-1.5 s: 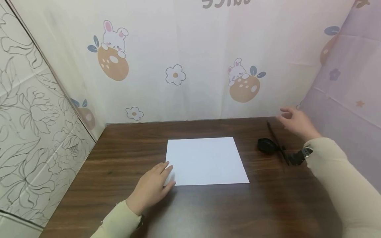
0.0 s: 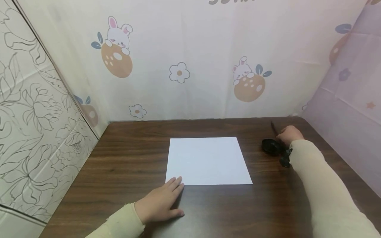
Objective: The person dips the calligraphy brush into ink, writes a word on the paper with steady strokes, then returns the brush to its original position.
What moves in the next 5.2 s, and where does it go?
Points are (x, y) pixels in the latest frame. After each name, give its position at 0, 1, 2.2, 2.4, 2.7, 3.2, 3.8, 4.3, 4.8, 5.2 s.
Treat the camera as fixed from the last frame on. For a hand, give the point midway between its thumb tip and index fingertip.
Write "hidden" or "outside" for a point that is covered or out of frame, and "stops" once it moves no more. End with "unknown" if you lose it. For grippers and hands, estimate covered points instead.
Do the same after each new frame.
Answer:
dark calligraphy brush: (280, 139) hidden (286, 112) (290, 111) (293, 101) (290, 104) (293, 115) (299, 117) stops

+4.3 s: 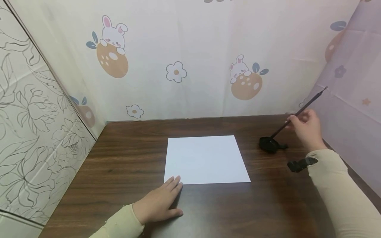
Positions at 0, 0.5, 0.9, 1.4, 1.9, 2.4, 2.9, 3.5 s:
dark calligraphy brush: (296, 115) (294, 116) (295, 116) (291, 112) (288, 111) (285, 105) (264, 98) (228, 103)
right hand: (301, 115) (300, 116) (300, 116) (295, 113) (292, 111) (290, 104) (266, 99) (234, 103)

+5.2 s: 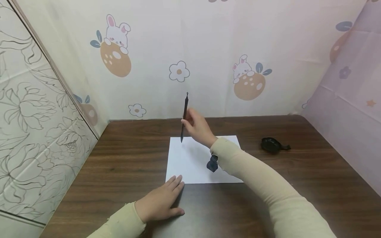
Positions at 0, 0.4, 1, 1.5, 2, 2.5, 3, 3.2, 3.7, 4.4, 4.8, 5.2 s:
dark calligraphy brush: (185, 118) (181, 121) (181, 123) (180, 125) (179, 126) (179, 128) (179, 131) (179, 131) (182, 120) (185, 119) stops
right hand: (187, 120) (185, 123) (184, 126) (184, 127) (183, 128) (182, 130) (182, 133) (182, 133) (185, 124) (189, 119) (188, 122) (188, 124)

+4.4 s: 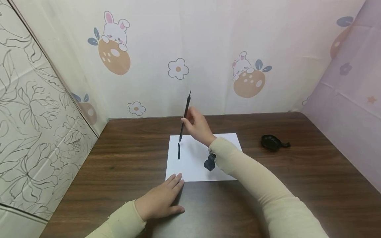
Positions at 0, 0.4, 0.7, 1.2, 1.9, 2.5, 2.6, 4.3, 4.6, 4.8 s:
dark calligraphy brush: (185, 118) (184, 119) (184, 121) (186, 123) (188, 127) (190, 126) (190, 125) (191, 120) stops
right hand: (188, 118) (188, 121) (188, 123) (189, 125) (191, 129) (193, 128) (194, 127) (194, 122) (194, 120) (195, 119)

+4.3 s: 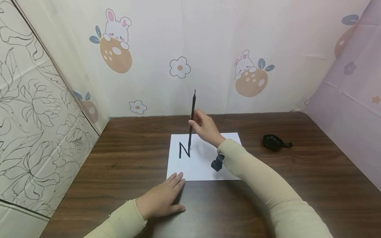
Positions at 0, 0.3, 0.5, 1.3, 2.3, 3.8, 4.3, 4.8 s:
dark calligraphy brush: (192, 120) (192, 118) (193, 117) (193, 116) (196, 118) (199, 127) (200, 126) (201, 124)
right hand: (195, 121) (196, 120) (197, 119) (196, 117) (199, 120) (203, 129) (204, 129) (204, 126)

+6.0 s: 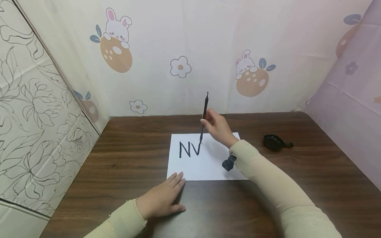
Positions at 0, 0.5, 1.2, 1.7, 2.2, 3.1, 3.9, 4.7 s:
dark calligraphy brush: (204, 118) (208, 115) (208, 118) (207, 120) (207, 122) (207, 126) (216, 113) (213, 118)
right hand: (208, 120) (211, 117) (212, 120) (211, 122) (210, 124) (210, 128) (220, 115) (217, 120)

